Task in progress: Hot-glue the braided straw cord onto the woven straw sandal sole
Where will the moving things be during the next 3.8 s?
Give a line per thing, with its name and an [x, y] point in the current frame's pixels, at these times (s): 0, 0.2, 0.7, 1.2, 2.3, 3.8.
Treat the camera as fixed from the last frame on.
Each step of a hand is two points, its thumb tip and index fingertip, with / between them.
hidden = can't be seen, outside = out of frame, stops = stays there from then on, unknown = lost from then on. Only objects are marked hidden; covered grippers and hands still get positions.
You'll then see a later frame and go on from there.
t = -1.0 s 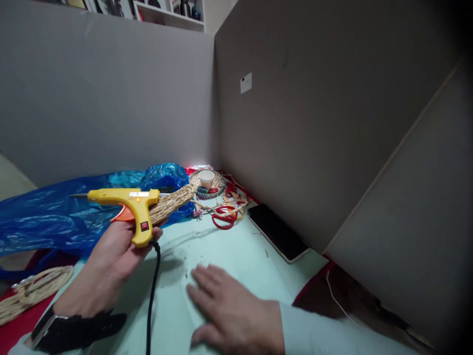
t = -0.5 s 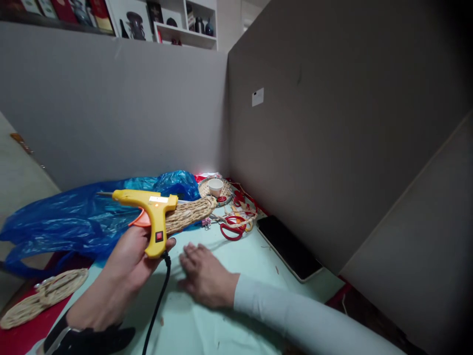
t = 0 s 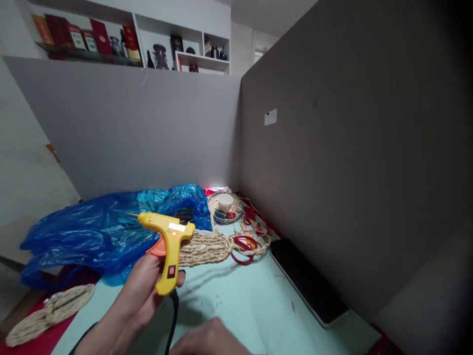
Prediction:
yellow hot glue gun: [170, 234] [169, 242] [173, 251] [209, 253] [240, 269] [241, 276]
woven straw sandal sole: [201, 249] [199, 252] [196, 265] [178, 280] [190, 310] [194, 303]
left hand: [178, 241]/[182, 234] [179, 247]/[174, 253] [176, 263]/[172, 255] [164, 265]/[167, 263] [169, 279]/[175, 283] [172, 275]/[173, 280]

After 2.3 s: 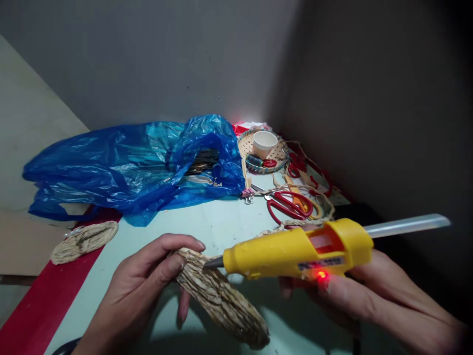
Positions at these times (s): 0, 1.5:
yellow hot glue gun: [307, 252] [330, 286]
right hand: [318, 284]/[288, 259] [306, 305]/[279, 268]

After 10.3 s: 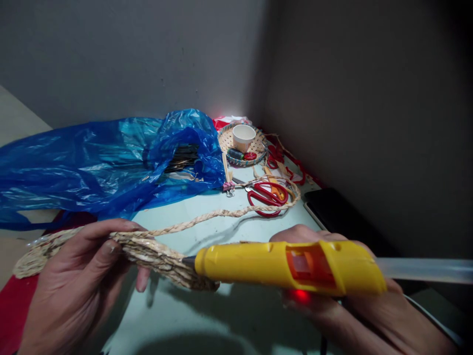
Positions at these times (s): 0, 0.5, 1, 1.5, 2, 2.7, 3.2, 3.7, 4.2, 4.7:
yellow hot glue gun: hidden hidden [295, 266] [280, 250] [263, 238] [260, 293] [263, 297] [263, 297] hidden hidden
woven straw sandal sole: [163, 260] [158, 258] [158, 259] [160, 259] [137, 237] [156, 282] [189, 310] [186, 297] [187, 294] [186, 292]
braided straw cord: [225, 212] [225, 212] [225, 212] [225, 212] [225, 212] [225, 212] [213, 252] [207, 265] [279, 228] [274, 231]
left hand: [125, 244]/[125, 232] [126, 242]/[121, 229] [123, 243]/[125, 228] [121, 241]/[120, 227] [100, 224]/[107, 209] [119, 249]/[136, 231] [159, 266]/[171, 245] [170, 257]/[172, 245] [168, 256]/[167, 245] [172, 253]/[165, 244]

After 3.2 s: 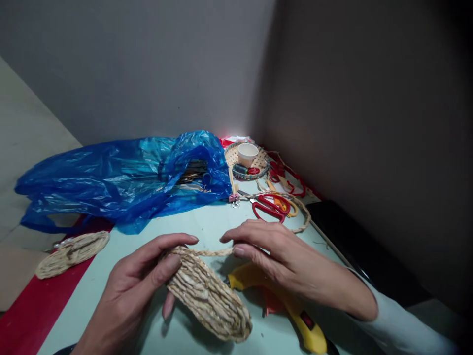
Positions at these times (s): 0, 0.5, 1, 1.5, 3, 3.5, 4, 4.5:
woven straw sandal sole: [208, 295] [203, 288] [206, 284] [204, 283] [202, 268] [204, 277] [207, 286] [208, 291]
braided straw cord: [225, 251] [222, 260] [281, 230] [277, 234] [273, 229] [279, 227] stops
left hand: [185, 256]/[191, 243] [191, 252]/[189, 245] [188, 252]/[184, 246] [191, 250]/[182, 245] [195, 244]/[187, 236] [180, 242]/[191, 238] [202, 259]/[205, 263] [196, 256]/[206, 270]
right hand: [235, 249]/[220, 243] [241, 264]/[227, 259] [251, 269]/[248, 300] [240, 278]/[243, 304] [220, 301]/[216, 260] [236, 293]/[217, 266] [237, 303]/[214, 270] [238, 305]/[216, 276]

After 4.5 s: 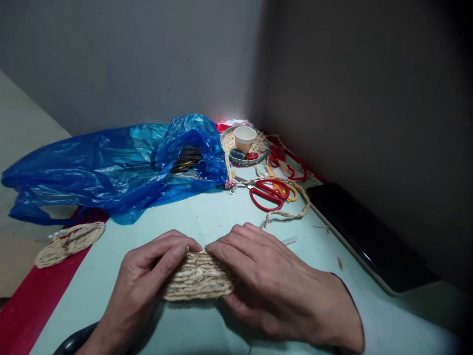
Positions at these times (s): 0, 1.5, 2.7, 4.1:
woven straw sandal sole: [198, 277] [218, 203] [277, 192] hidden
braided straw cord: [273, 214] [327, 213] hidden [225, 217]
left hand: [185, 243]/[196, 256] [161, 218]/[165, 206] [274, 178]/[274, 169] unknown
right hand: [230, 290]/[208, 262] [238, 229]/[237, 187] [308, 168]/[281, 129] [253, 208]/[252, 209]

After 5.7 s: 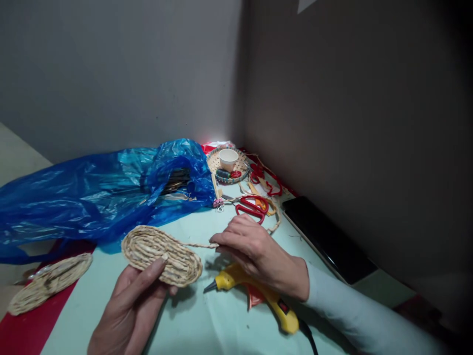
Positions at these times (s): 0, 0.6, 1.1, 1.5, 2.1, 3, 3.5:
woven straw sandal sole: [161, 255] [166, 253] [177, 254] [188, 259] [190, 299] [182, 279] [176, 267]
braided straw cord: [211, 246] [267, 241] [270, 230] [285, 227] [271, 230] [286, 232] [281, 250]
left hand: [168, 254]/[164, 245] [169, 252]/[166, 246] [183, 258]/[182, 246] [132, 243]/[166, 228] [194, 282]/[198, 273] [181, 264]/[179, 251] [169, 249]/[162, 238]
right hand: [219, 248]/[210, 244] [221, 263]/[207, 259] [203, 281]/[209, 246] [219, 281]/[218, 247] [221, 305]/[211, 274] [226, 246]/[221, 245] [216, 254]/[207, 245]

